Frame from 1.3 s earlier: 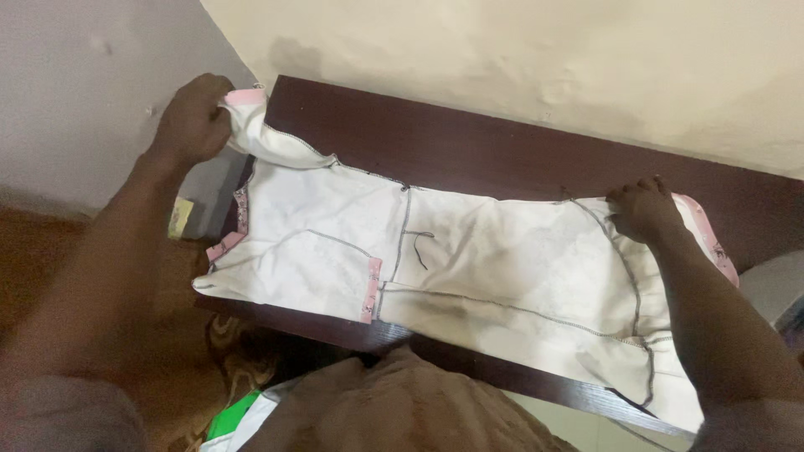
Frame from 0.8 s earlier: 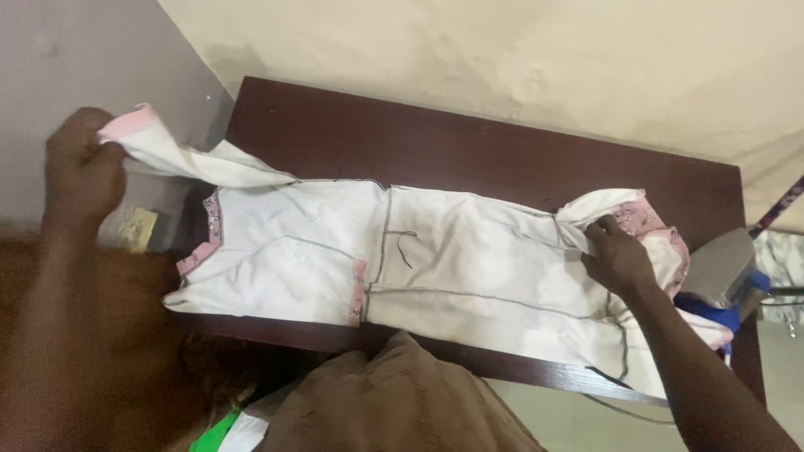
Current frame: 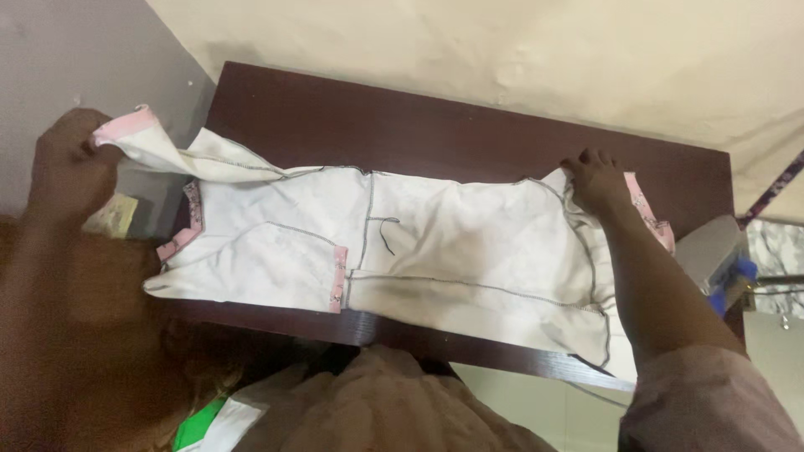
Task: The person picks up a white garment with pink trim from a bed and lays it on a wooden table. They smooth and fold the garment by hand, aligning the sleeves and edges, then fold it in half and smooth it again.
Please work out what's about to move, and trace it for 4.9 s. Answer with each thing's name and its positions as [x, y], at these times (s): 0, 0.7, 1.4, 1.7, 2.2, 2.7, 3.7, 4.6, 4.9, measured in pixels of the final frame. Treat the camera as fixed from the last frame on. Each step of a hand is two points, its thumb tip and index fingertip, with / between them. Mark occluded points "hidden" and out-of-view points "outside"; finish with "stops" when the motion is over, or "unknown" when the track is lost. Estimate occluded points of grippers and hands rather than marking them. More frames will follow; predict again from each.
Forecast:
white garment with pink trim: [415, 245] [413, 248] [417, 268] [410, 268] [409, 264] [327, 291] [345, 280] [331, 282] [350, 281]
left hand: [114, 151]/[115, 145] [34, 139]/[25, 103] outside outside outside [172, 304]/[167, 271] [158, 278]/[164, 243] [118, 275]/[130, 260] [126, 256]/[140, 245]
right hand: [575, 184]/[562, 164] [583, 235]/[590, 216] [571, 307]/[564, 277] [495, 247]/[499, 216] [363, 278]/[363, 246] [190, 315]/[194, 287] [274, 311]/[283, 296] [170, 380]/[161, 348] [208, 326]/[214, 317]

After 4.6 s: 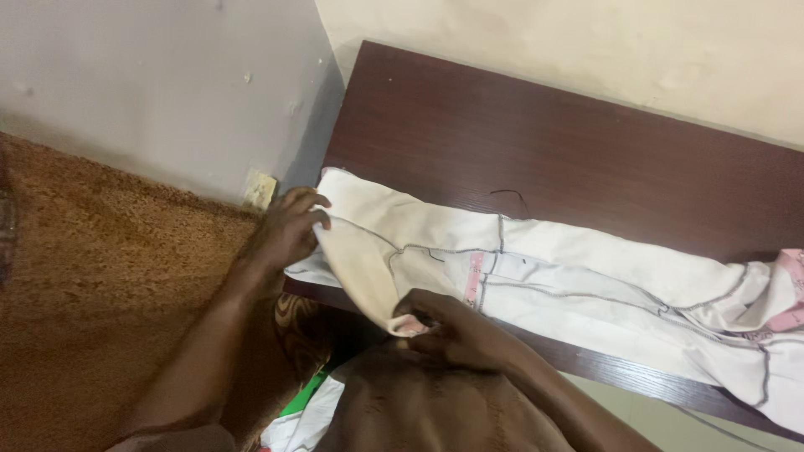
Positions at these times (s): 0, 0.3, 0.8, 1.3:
left hand: [317, 239]/[330, 228] [321, 223]/[334, 214] [344, 215]/[329, 212] [338, 213]/[338, 204]
right hand: [410, 349]/[396, 318] [425, 303]/[424, 295] [475, 285]/[478, 288] [482, 281]/[492, 276]

